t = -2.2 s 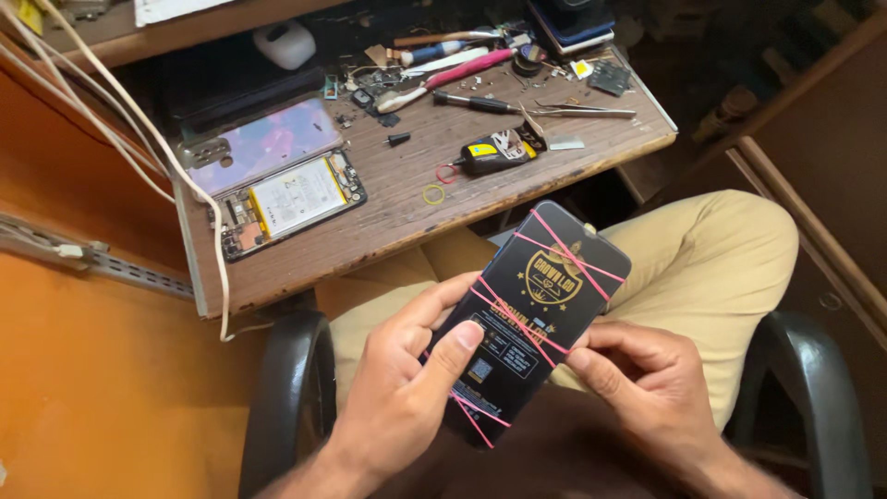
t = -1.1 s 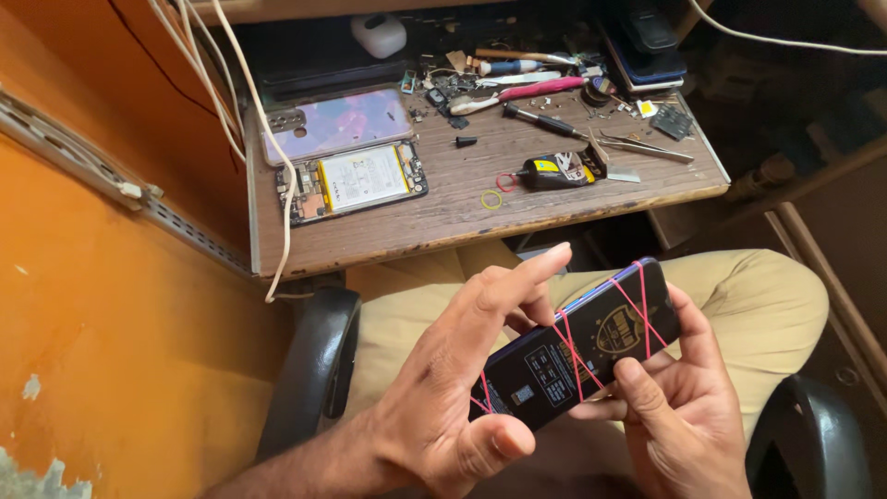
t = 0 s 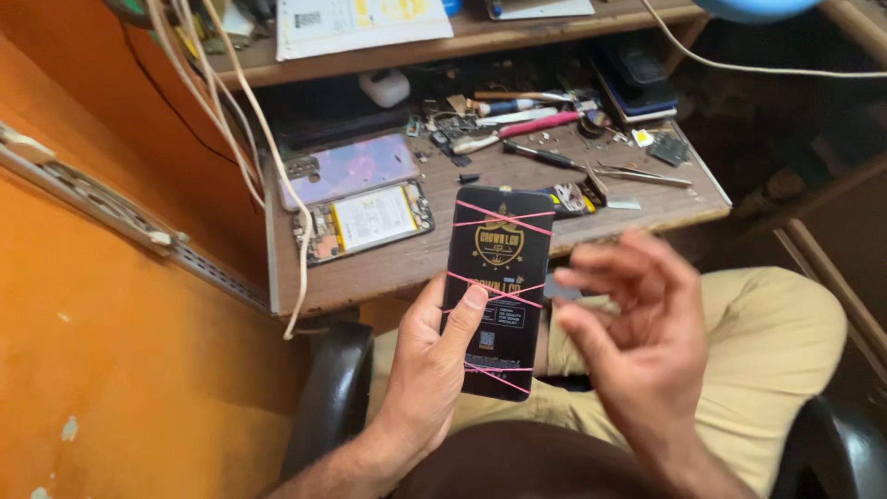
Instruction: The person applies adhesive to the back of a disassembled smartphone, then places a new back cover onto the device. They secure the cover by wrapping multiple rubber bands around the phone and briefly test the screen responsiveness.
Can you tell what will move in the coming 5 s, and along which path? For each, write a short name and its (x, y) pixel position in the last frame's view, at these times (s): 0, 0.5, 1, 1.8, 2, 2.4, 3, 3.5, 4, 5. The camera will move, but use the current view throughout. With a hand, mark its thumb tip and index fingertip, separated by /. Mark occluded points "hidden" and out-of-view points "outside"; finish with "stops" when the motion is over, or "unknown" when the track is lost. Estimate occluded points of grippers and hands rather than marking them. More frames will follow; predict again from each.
black smartphone with gold logo: (496, 291) (491, 283) (479, 279) (372, 213) (376, 219) (435, 237) (465, 262) (544, 330) (534, 329) (451, 261)
pink rubber band: (499, 292) (501, 293) (490, 299) (380, 230) (378, 230) (411, 249) (461, 277) (520, 359) (486, 355) (478, 284)
yellow rubber band: hidden hidden hidden (478, 217) (497, 215) (443, 272) (485, 342) (823, 332) (582, 323) (478, 261)
left hand: (481, 287)/(504, 271) (481, 289)/(490, 257) (466, 283)/(477, 254) (368, 234)/(372, 205) (386, 241)/(330, 181) (463, 284)/(454, 253) (473, 306)/(474, 300) (532, 378)/(549, 370) (524, 370)/(537, 353) (461, 295)/(464, 270)
right hand: (561, 310)/(621, 235) (546, 326)/(577, 316) (541, 320)/(566, 303) (485, 212)/(502, 215) (503, 218)/(509, 212) (468, 267)/(470, 255) (518, 389)/(498, 386) (801, 420)/(744, 222) (535, 376)/(481, 313) (501, 364)/(488, 324)

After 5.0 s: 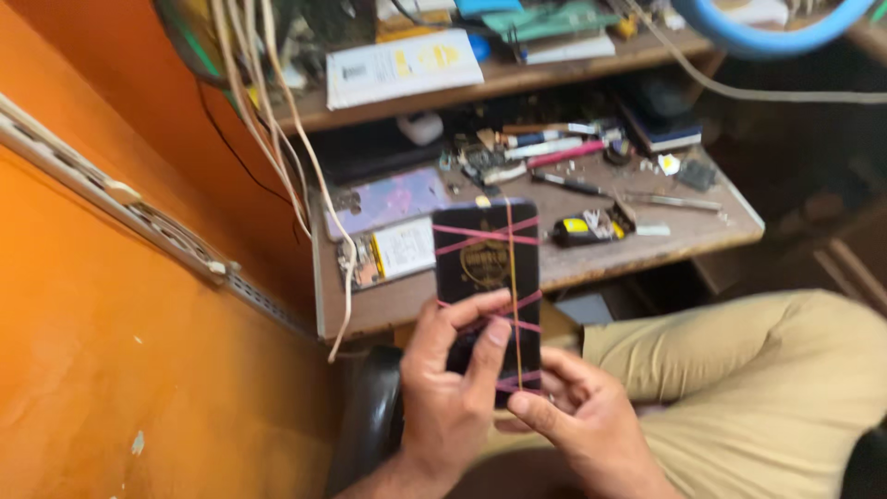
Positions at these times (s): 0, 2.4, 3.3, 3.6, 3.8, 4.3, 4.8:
black smartphone with gold logo: (488, 294) hidden (486, 290) (501, 321) (516, 332) (573, 374) (563, 369)
pink rubber band: (516, 316) hidden (480, 298) (507, 321) (521, 332) (554, 392) (530, 360)
yellow rubber band: (514, 294) hidden (467, 264) (482, 284) (498, 298) (558, 347) (536, 348)
yellow rubber band: hidden hidden (513, 310) (554, 382) (573, 427) (747, 335) (593, 367)
left hand: (501, 327)/(502, 302) (465, 289)/(478, 272) (512, 324)/(507, 303) (520, 344)/(520, 340) (535, 358)/(535, 355) (579, 424)/(597, 403) (564, 406)/(577, 381)
right hand: (535, 394)/(521, 354) (323, 18)/outside (527, 322)/(531, 309) (603, 430)/(604, 428) outside (752, 416)/(686, 281) (575, 411)/(530, 377)

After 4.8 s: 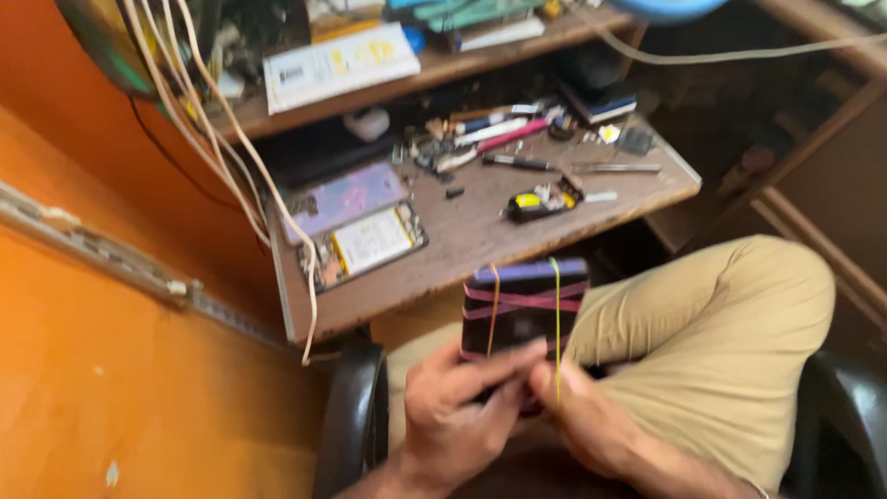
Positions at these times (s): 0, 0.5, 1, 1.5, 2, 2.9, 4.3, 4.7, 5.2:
black smartphone with gold logo: (521, 330) (459, 290) (555, 363) (544, 360) (475, 320) (458, 235) (424, 252) (424, 264) (487, 312)
pink rubber band: (489, 326) (462, 299) (552, 369) (544, 364) hidden hidden hidden (425, 272) (490, 316)
yellow rubber band: (493, 313) (433, 282) (528, 327) (523, 318) (443, 288) (439, 243) (404, 249) (406, 256) (464, 280)
yellow rubber band: (557, 326) (485, 286) (575, 365) (571, 365) (494, 310) (477, 218) (440, 231) (440, 239) (513, 299)
pink rubber band: hidden hidden hidden hidden hidden hidden (245, 5) (487, 264) (544, 361)
left hand: (527, 366)/(536, 339) (483, 311)/(481, 282) (538, 397)/(563, 391) (532, 384)/(557, 391) (476, 329)/(492, 308) (451, 268)/(462, 258) (445, 266)/(458, 253) (457, 289)/(446, 259) (504, 334)/(503, 326)
right hand: (543, 370)/(500, 346) (568, 297)/(551, 290) (687, 201)/(638, 282) (662, 191)/(636, 276) (485, 195)/(473, 191) (305, 9)/outside (256, 3)/outside (496, 267)/(493, 268) (582, 377)/(590, 391)

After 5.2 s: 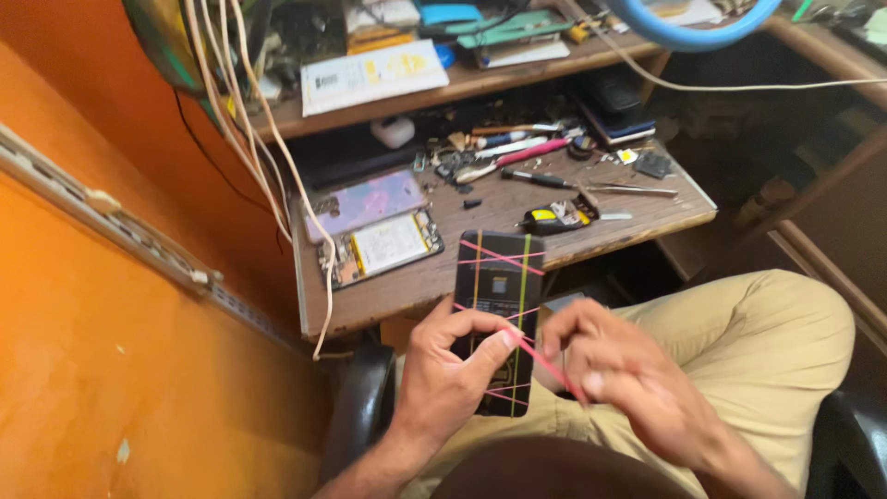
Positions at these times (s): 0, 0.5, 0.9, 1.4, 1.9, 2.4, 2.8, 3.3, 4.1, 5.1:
black smartphone with gold logo: (496, 316) (622, 356) (603, 365) (542, 316) (462, 296) (456, 293) (516, 275) (635, 247) (549, 302) (393, 230)
pink rubber band: (499, 320) hidden hidden hidden (501, 305) (477, 298) (497, 291) (580, 253) (498, 301) (391, 233)
yellow rubber band: (475, 284) (567, 345) (562, 358) (525, 320) (453, 281) (442, 274) (478, 275) (564, 250) (476, 308) (375, 243)
yellow rubber band: (521, 305) (635, 356) (624, 366) (591, 317) (500, 294) (486, 291) (524, 280) (612, 264) (524, 304) (408, 231)
pink rubber band: (547, 365) (595, 422) (695, 332) (571, 331) (479, 285) (468, 285) (498, 275) (584, 257) (500, 307) (392, 237)
left hand: (511, 337)/(510, 331) (575, 428)/(583, 405) (569, 410)/(590, 398) (535, 372)/(560, 356) (493, 307)/(497, 286) (468, 303)/(483, 280) (492, 314)/(448, 240) (531, 344)/(525, 284) (442, 285)/(531, 290) (362, 268)/(364, 220)
right hand: (583, 379)/(590, 395) (594, 439)/(574, 404) (696, 465)/(640, 258) (550, 383)/(511, 335) (513, 343)/(494, 326) (504, 366)/(496, 322) (528, 354)/(510, 321) (583, 329)/(568, 293) (535, 373)/(504, 334) (423, 273)/(410, 268)

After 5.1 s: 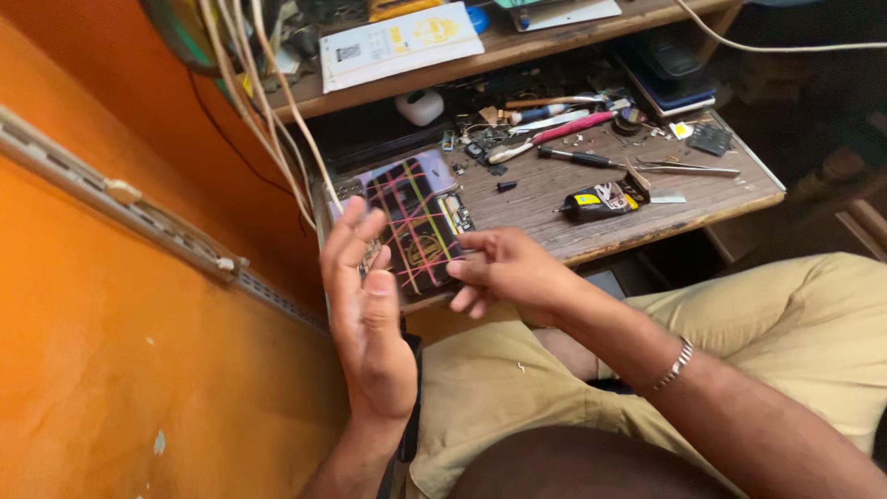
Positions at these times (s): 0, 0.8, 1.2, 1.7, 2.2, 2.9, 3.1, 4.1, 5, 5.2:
black and yellow glue tube: (604, 198) (581, 201) (607, 197) (638, 289) (627, 299) (624, 303) (625, 301) (635, 309) (644, 321) (681, 390)
small black glue cap: (506, 184) (519, 175) (527, 169) (610, 220) (613, 243) (604, 239) (586, 230) (607, 266) hidden hidden
left hand: (380, 272)/(381, 216) (497, 179)/(499, 182) (518, 178)/(534, 158) (596, 209)/(603, 201) (609, 236)/(613, 223) (606, 235)/(606, 225) (604, 243)/(606, 233) (615, 268)/(602, 251) (641, 315)/(648, 300) (652, 385)/(693, 384)
right hand: (447, 265)/(433, 258) (588, 217)/(572, 169) (596, 216)/(606, 165) (609, 309)/(643, 233) (598, 316)/(636, 249) (598, 319)/(627, 248) (598, 318)/(626, 245) (607, 320)/(632, 247) (637, 358)/(620, 295) (727, 399)/(661, 403)

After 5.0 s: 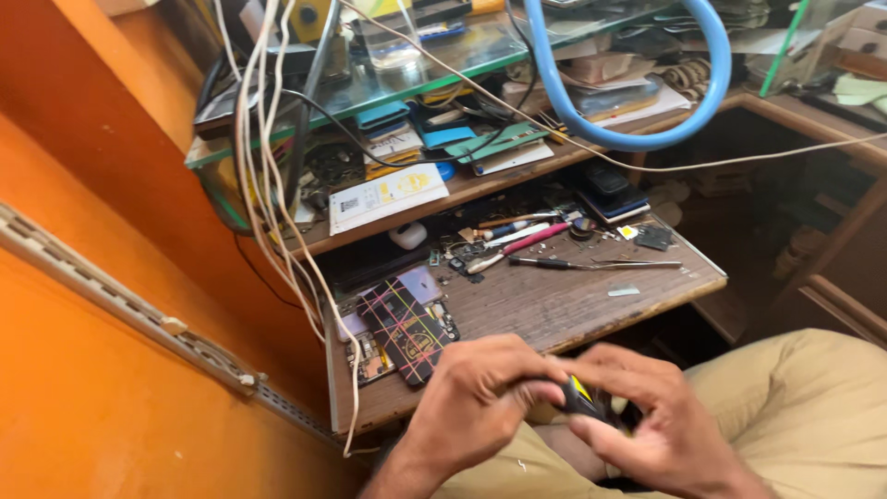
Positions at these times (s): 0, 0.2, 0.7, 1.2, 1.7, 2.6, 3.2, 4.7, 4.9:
black smartphone with gold logo: (403, 328) (403, 328) (403, 328) (403, 328) (403, 328) (403, 328) (403, 328) (572, 440) (574, 399)
pink rubber band: hidden hidden hidden hidden hidden hidden hidden (567, 452) (568, 415)
yellow rubber band: (380, 336) (380, 336) (380, 336) (380, 336) (380, 336) (380, 336) (380, 336) (607, 447) (604, 399)
yellow rubber band: (409, 320) (409, 320) (409, 320) (409, 320) (409, 320) (409, 320) (409, 320) (541, 431) (543, 399)
pink rubber band: (394, 328) (394, 328) (394, 328) (394, 328) (394, 328) (394, 328) (394, 328) (579, 441) (576, 399)
black and yellow glue tube: (585, 399) (614, 459) (453, 124) (399, 106) hidden hidden hidden hidden hidden
metal tweezers: (636, 263) (636, 263) (636, 263) (636, 263) (636, 263) (590, 254) (556, 271) stops
left hand: (559, 392)/(562, 379) (567, 450)/(593, 445) (456, 161)/(445, 155) (402, 131)/(402, 137) (384, 96)/(384, 100) (387, 395)/(382, 371) (369, 419)/(370, 401) (507, 396)/(609, 423) (506, 379)/(608, 389)
right hand: (576, 432)/(555, 377) (646, 462)/(607, 475) (616, 338)/(572, 336) (617, 352)/(580, 347) (625, 356)/(589, 346) (610, 252)/(599, 249) (398, 358)/(411, 296) (653, 450)/(626, 354) outside/(645, 376)

